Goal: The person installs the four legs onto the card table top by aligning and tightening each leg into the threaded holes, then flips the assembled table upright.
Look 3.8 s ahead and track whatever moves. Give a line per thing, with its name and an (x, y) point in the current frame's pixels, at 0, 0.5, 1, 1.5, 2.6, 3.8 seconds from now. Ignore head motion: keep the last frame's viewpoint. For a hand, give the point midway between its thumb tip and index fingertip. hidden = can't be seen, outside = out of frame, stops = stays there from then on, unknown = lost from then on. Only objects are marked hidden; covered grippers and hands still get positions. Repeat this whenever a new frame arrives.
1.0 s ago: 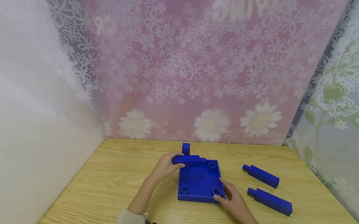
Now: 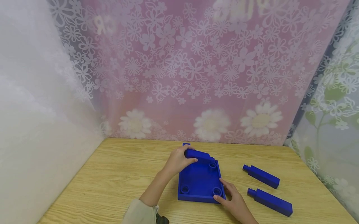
blue square table leg with threaded end: (199, 156) (202, 152) (206, 150) (209, 151) (214, 155) (215, 155)
left hand: (200, 154) (202, 149) (209, 143) (214, 142) (221, 148) (220, 147)

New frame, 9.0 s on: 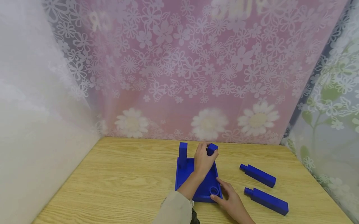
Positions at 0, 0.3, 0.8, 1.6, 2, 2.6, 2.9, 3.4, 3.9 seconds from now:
left hand: (218, 147) (218, 146) (217, 148) (217, 148) (218, 148) (218, 148) (217, 147) (207, 154) (188, 165)

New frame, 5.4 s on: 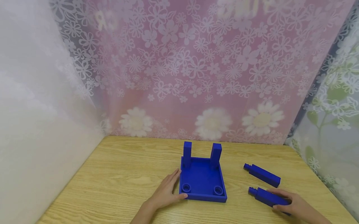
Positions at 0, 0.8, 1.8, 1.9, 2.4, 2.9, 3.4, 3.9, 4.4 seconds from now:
blue square table leg with threaded end: (271, 200) (268, 196) (234, 181) (231, 181) (218, 178) (207, 180) (201, 182) (198, 182) (193, 179)
right hand: (273, 196) (270, 193) (237, 180) (234, 179) (222, 177) (212, 178) (206, 181) (203, 180) (196, 172)

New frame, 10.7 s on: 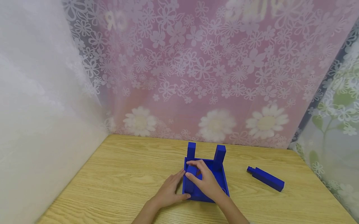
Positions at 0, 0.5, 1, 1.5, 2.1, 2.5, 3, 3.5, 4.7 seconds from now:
right hand: (191, 167) (193, 167) (193, 169) (192, 169) (191, 170) (191, 169) (207, 161) (251, 157) (272, 175)

